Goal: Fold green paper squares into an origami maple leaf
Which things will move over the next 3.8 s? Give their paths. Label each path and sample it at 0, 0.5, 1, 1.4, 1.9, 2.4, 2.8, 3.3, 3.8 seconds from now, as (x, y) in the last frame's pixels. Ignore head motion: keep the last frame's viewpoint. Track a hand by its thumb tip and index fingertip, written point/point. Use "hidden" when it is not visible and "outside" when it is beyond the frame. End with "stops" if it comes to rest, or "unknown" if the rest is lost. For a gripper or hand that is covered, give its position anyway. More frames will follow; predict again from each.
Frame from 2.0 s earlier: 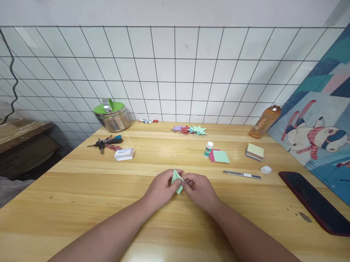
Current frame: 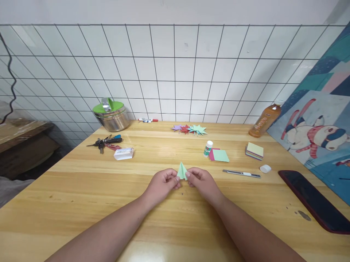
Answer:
folded light green origami paper: (182, 172) (182, 174) (183, 172) (184, 177) (185, 183) (184, 180) (180, 172) stops
left hand: (182, 177)/(180, 181) (183, 179)/(181, 182) (185, 179)/(181, 181) (187, 183)/(185, 186) (187, 188)/(188, 192) (186, 182)/(183, 186) (180, 175)/(179, 180) (181, 176)/(182, 180) (184, 179)/(184, 184)
right hand: (186, 172)/(184, 177) (184, 178)/(186, 182) (183, 176)/(189, 183) (184, 176)/(187, 181) (187, 173)/(189, 180) (191, 172)/(194, 179) (193, 173)/(192, 160) (186, 180)/(181, 179) (184, 175)/(186, 177)

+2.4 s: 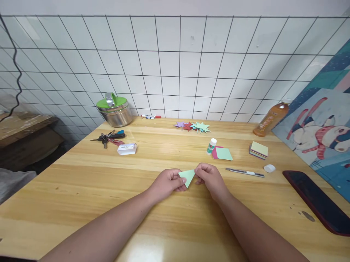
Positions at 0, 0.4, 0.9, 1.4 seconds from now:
folded light green origami paper: (187, 177) (183, 168) stops
left hand: (189, 179)/(186, 183) (183, 172)/(182, 176) (184, 173)/(185, 177) (187, 176)/(187, 181)
right hand: (195, 169)/(197, 176) (196, 170)/(195, 157) (189, 177)/(184, 176) (187, 172)/(189, 174)

